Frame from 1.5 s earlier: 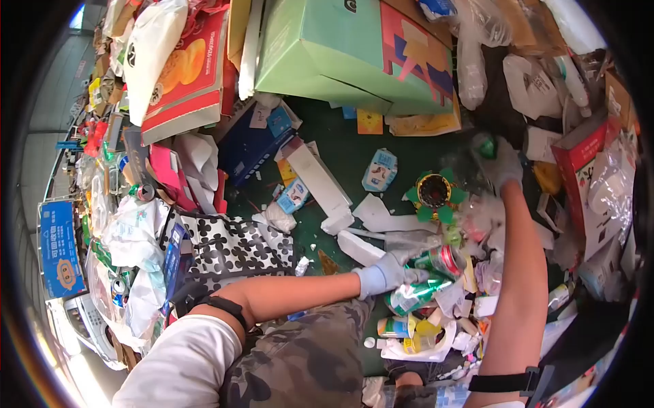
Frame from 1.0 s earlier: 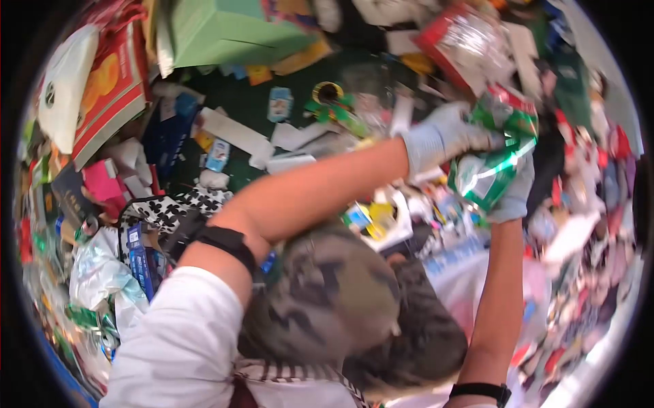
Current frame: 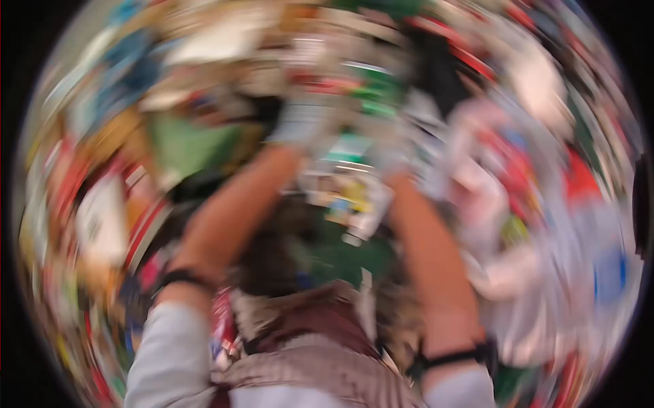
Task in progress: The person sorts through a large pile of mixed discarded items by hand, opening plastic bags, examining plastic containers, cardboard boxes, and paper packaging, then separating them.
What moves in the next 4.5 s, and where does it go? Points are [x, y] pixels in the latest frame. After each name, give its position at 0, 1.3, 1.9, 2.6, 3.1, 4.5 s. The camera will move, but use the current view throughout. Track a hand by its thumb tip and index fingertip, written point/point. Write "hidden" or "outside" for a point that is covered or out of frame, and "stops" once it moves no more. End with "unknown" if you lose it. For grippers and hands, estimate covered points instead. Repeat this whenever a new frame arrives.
crushed green soda can: [350, 150] [143, 268] hidden hidden hidden hidden
red and silver soda can: [319, 82] [113, 249] [110, 288] [111, 315] hidden hidden
left hand: [350, 108]/[352, 119] [123, 260]/[122, 257] [119, 343]/[105, 332] [118, 327]/[110, 320] [174, 403]/[163, 395] [107, 318]/[96, 301]
right hand: [359, 126]/[367, 106] [262, 96]/[261, 105] [275, 150]/[270, 160] [289, 141]/[294, 136] [222, 183]/[222, 181] [344, 184]/[348, 179]

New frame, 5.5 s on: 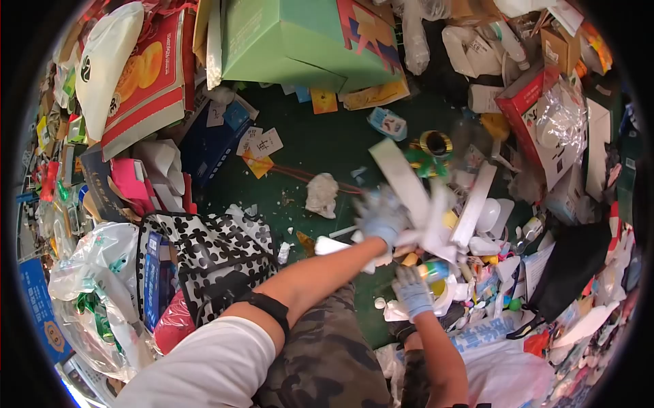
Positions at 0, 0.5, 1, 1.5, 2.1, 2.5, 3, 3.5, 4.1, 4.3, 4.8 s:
red, gold and green lotus ornament: [431, 153] [431, 153] [504, 168] [488, 343] outside outside outside hidden hidden hidden hidden
long white carton: [401, 180] [466, 199] stops
small blue milk carton: [433, 271] [450, 229] stops
long white foam strip: [474, 204] [519, 198] [517, 192] [516, 187] stops
left hand: [404, 209]/[384, 187] [380, 206]/[372, 186] [383, 250]/[385, 229] [463, 293]/[456, 269] outside unknown
right hand: [398, 291]/[395, 281] [489, 206]/[495, 190] [507, 184]/[521, 168] [513, 364]/[523, 347] outside unknown

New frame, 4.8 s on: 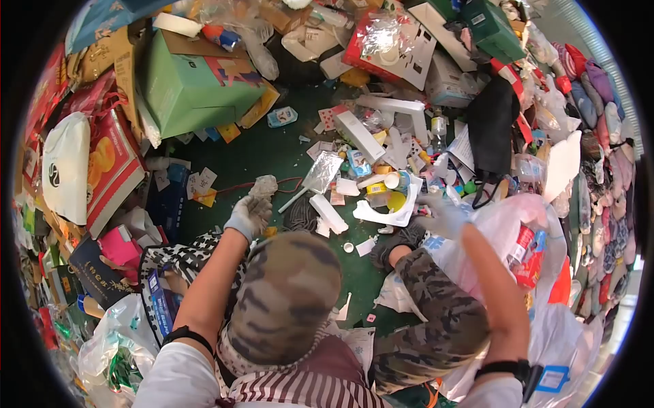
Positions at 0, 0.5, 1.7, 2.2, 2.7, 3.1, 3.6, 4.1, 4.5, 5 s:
long white carton: [359, 135] [359, 135] [353, 130] [293, 183] [288, 181] [298, 187] [299, 187] [294, 181] [312, 178] [300, 179]
small blue milk carton: [358, 162] [358, 162] [358, 162] [348, 158] [354, 152] [359, 148] [359, 148] [359, 148] [359, 148] [343, 148]
small bottle with green label: hidden hidden hidden [339, 128] [333, 123] [382, 124] hidden hidden hidden hidden
small jar with white lid: [394, 182] [394, 182] [394, 182] [394, 182] [394, 182] [394, 182] [394, 182] [400, 166] hidden hidden
left hand: [250, 196]/[258, 197] [332, 213]/[332, 208] [328, 205]/[329, 200] [298, 183]/[298, 181] [288, 177]/[293, 177] [304, 183]/[298, 184] [303, 183]/[296, 182] [297, 180]/[295, 179] [308, 176]/[319, 173] [304, 178]/[299, 174]
right hand: [421, 221]/[421, 201] [366, 196]/[381, 175] [355, 148]/[364, 127] [329, 176]/[335, 168] [336, 132]/[342, 124] [381, 137]/[388, 118] [554, 249]/[571, 234] [387, 168]/[398, 159] [323, 180]/[328, 169] [338, 148]/[348, 144]

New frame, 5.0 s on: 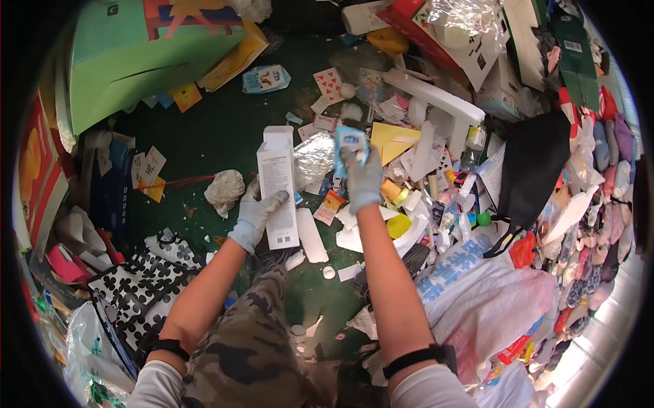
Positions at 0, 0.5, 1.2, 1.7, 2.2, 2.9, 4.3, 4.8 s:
long white carton: [278, 189] [292, 187] [284, 186] [281, 186] [283, 186] [280, 186] [264, 178] [267, 179]
small blue milk carton: [350, 149] [289, 189] [283, 194] [280, 195] [280, 194] [282, 197] [262, 189] [261, 189]
yellow paper with crumpled scraps: [392, 141] [392, 141] [408, 163] [452, 193] [382, 210] [434, 186] [419, 204] [412, 187]
left hand: [284, 194]/[278, 181] [278, 183]/[296, 182] [290, 190]/[284, 180] [285, 192]/[281, 184] [287, 189]/[278, 183] [285, 193]/[279, 183] [267, 187]/[261, 181] [270, 186]/[263, 179]
right hand: [344, 150]/[360, 143] [291, 189]/[299, 179] [402, 178]/[411, 154] [454, 204]/[456, 192] [381, 227]/[388, 204] [441, 181]/[438, 178] [408, 211]/[419, 198] [400, 186]/[415, 176]

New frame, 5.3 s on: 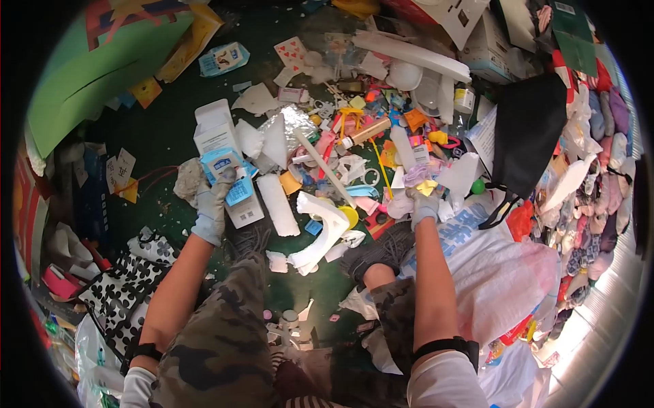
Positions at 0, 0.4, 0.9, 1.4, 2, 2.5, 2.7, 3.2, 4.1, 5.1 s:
long white carton: [228, 163] [221, 166] [211, 177] hidden hidden [117, 400] [120, 381] [75, 309] hidden hidden
small blue milk carton: [227, 174] [228, 175] [230, 173] [154, 193] [131, 407] [135, 360] [141, 348] [118, 256] hidden [101, 299]
black and white patterned bag: [125, 291] [125, 291] [125, 291] [125, 291] [125, 291] [135, 324] [139, 318] [160, 233] [165, 267] [142, 264]
blue toothpaste box: hidden hidden hidden hidden hidden [115, 344] [115, 344] [82, 277] [87, 333] [100, 385]
yellow paper with crumpled scraps: [424, 185] [366, 224] [400, 207] [502, 236] [115, 382] [105, 375] stops
left hand: [231, 171]/[228, 166] [232, 171]/[229, 167] [232, 168]/[230, 162] [114, 265]/[122, 180] outside/[126, 394] [146, 370]/[127, 351] [151, 356]/[133, 338] [119, 264]/[102, 249] [84, 330]/[61, 297] [75, 282]/[72, 270]
right hand: [411, 190]/[427, 181] [369, 226]/[366, 207] [395, 221]/[395, 194] [488, 264]/[492, 245] [131, 376]/[121, 357] [120, 363]/[105, 343] [127, 340]/[116, 325] [107, 216]/[113, 192] [152, 267]/[139, 241] [161, 288]/[142, 244]

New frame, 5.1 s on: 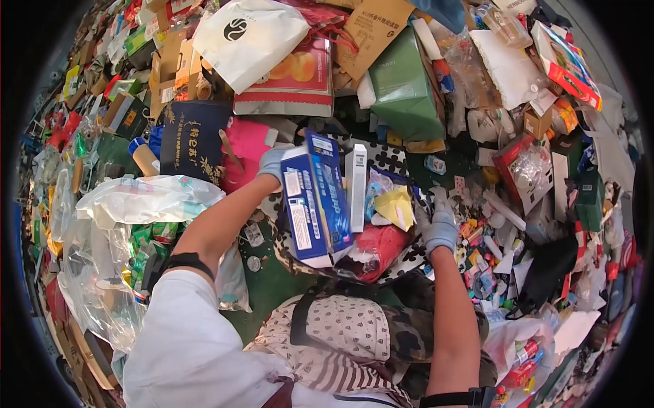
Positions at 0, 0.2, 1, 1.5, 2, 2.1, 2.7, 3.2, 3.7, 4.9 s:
black and white patterned bag: [353, 209] [353, 209] [361, 207] [357, 204] [354, 211] [341, 209] [340, 214] [330, 215] [340, 194] [340, 194]
blue toothpaste box: [317, 199] [317, 199] [369, 204] [358, 198] [329, 204] [322, 205] [326, 219] [306, 216] [334, 184] [354, 168]
left hand: [293, 161]/[293, 156] [285, 156]/[288, 149] [296, 159]/[302, 147] [313, 133]/[317, 123] [323, 154]/[325, 147] [310, 143]/[311, 135] [336, 120]/[334, 122] [340, 122]/[334, 117] [344, 170]/[337, 151] [377, 190]/[372, 172]
right hand: [422, 215]/[440, 195] [442, 212]/[452, 200] [325, 205]/[360, 165] [359, 205]/[405, 177] [337, 201]/[383, 191] [336, 200]/[374, 193] [339, 208]/[359, 209] [329, 199]/[344, 205] [363, 161]/[370, 174] [449, 197]/[452, 186]

